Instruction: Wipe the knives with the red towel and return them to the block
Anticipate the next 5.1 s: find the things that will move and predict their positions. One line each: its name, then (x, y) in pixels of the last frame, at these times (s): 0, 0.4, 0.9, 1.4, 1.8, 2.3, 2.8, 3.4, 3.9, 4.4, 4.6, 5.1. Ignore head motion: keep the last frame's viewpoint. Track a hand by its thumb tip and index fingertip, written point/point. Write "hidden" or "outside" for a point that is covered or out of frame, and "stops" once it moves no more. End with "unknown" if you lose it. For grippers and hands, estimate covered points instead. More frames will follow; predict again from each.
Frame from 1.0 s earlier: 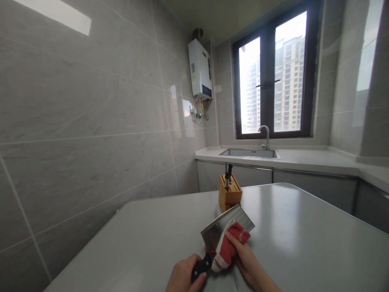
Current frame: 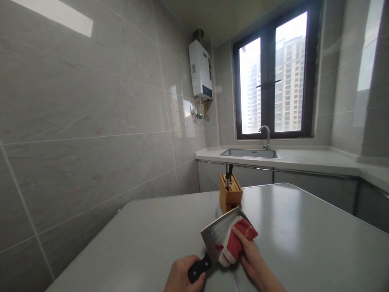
red towel with white trim: (236, 241) (239, 241) (244, 239) (237, 242) (227, 253) (227, 253) (227, 252) (227, 254) (226, 255) stops
left hand: (201, 275)/(203, 268) (200, 274)/(203, 266) (199, 270)/(201, 261) (200, 273)/(202, 263) (201, 272)/(202, 262) (201, 271)/(202, 261) stops
right hand: (234, 228)/(233, 226) (238, 227)/(236, 223) (242, 226)/(242, 224) (232, 230)/(231, 226) (218, 244)/(219, 237) (217, 243)/(217, 238) (217, 243)/(217, 238) (217, 244)/(217, 240) (215, 250)/(215, 242) (215, 249)/(215, 246) (216, 249)/(214, 244) (214, 258)/(214, 249)

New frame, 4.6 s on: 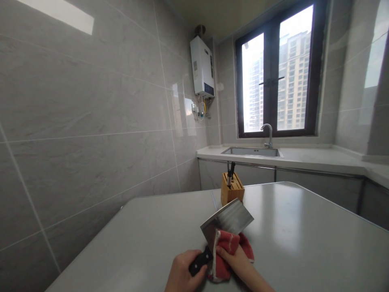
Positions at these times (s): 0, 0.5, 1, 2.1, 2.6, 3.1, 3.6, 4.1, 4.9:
left hand: (203, 266)/(204, 256) (204, 266)/(204, 256) (203, 268)/(205, 256) (204, 267)/(205, 257) (206, 273)/(199, 234) (205, 277)/(200, 235) (205, 279)/(205, 242) (204, 278)/(203, 243) (206, 278)/(207, 252)
right hand: (217, 246)/(216, 241) (215, 254)/(215, 246) (218, 256)/(217, 247) (219, 246)/(218, 239) (223, 242)/(222, 234) (221, 244)/(219, 236) stops

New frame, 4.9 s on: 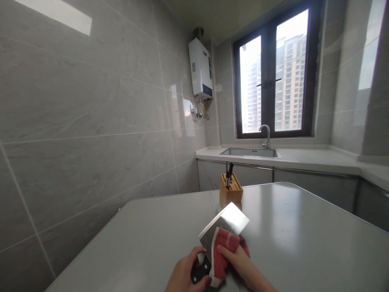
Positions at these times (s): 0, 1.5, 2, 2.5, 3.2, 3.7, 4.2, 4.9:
steel cleaver with black handle: (215, 236) (216, 237) (215, 237) (215, 238) (215, 243) (216, 241) (209, 225) (220, 228)
red towel with white trim: (225, 252) (228, 244) (240, 235) (243, 235) (241, 234) (249, 231) (237, 236) (219, 257)
left hand: (204, 280)/(206, 254) (198, 264)/(200, 257) (196, 263)/(197, 255) (198, 264)/(198, 257) (198, 271)/(196, 270) (201, 269)/(195, 267) (197, 257)/(194, 258) (209, 272)/(211, 255)
right hand: (219, 245)/(217, 237) (228, 232)/(226, 233) (242, 225)/(238, 222) (238, 224)/(238, 224) (239, 224)/(236, 224) (249, 219)/(248, 218) (244, 220)/(234, 223) (211, 249)/(209, 242)

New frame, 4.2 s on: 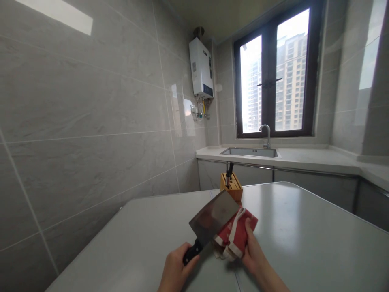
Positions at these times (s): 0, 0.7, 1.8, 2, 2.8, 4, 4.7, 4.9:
steel cleaver with black handle: (209, 224) (220, 227) (219, 225) (218, 224) (212, 221) (216, 224) (211, 219) (209, 217)
red towel with white trim: (237, 234) (219, 254) stops
left hand: (198, 254)/(194, 256) (209, 269)/(211, 253) (211, 271)/(211, 264) (209, 268)/(210, 260) (206, 264)/(207, 252) (209, 267)/(210, 252) (203, 260)/(203, 249) (201, 260)/(197, 249)
right hand: (244, 218)/(234, 222) (211, 247)/(209, 240) (215, 243)/(213, 233) (215, 243)/(214, 233) (216, 248)/(208, 245) (215, 244)/(213, 241) (214, 245)/(211, 240) (213, 250)/(210, 241)

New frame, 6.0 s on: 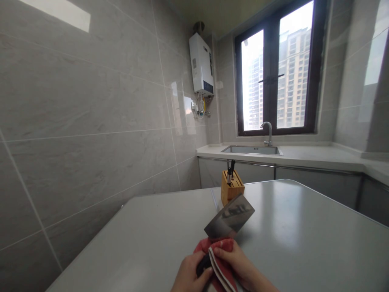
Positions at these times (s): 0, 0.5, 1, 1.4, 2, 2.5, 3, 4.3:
steel cleaver with black handle: (223, 226) (224, 226) (221, 223) (218, 220) (215, 219) (212, 217) (216, 219) (225, 220)
left hand: (215, 267)/(214, 265) (214, 268)/(214, 265) (213, 265)/(213, 263) (209, 261)/(209, 253) (207, 258)/(207, 250) (206, 257)/(206, 252) (209, 262)/(209, 251) (208, 264)/(211, 258)
right hand: (216, 250)/(212, 245) (216, 244)/(212, 245) (217, 243)/(215, 241) (217, 242)/(214, 236) (217, 242)/(213, 233) (217, 243)/(213, 235) (216, 265)/(208, 242) (216, 243)/(214, 240)

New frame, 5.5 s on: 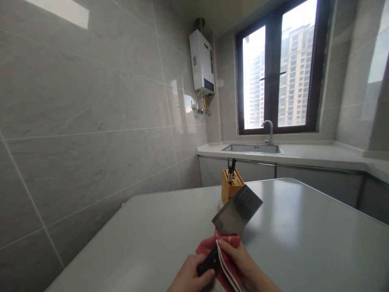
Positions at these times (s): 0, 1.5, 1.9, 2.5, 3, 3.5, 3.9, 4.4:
steel cleaver with black handle: (232, 218) (232, 217) (235, 221) (236, 222) (238, 223) (239, 227) (240, 230) (242, 232)
left hand: (215, 271)/(215, 271) (217, 273)/(216, 265) (216, 271)/(215, 261) (213, 265)/(214, 258) (214, 264)/(214, 254) (211, 263)/(208, 267) stops
right hand: (220, 241)/(217, 238) (213, 254)/(208, 249) (215, 251)/(210, 247) (218, 239)/(214, 236) (219, 240)/(215, 239) (218, 243)/(217, 239) (217, 247)/(215, 239) (215, 249)/(216, 245)

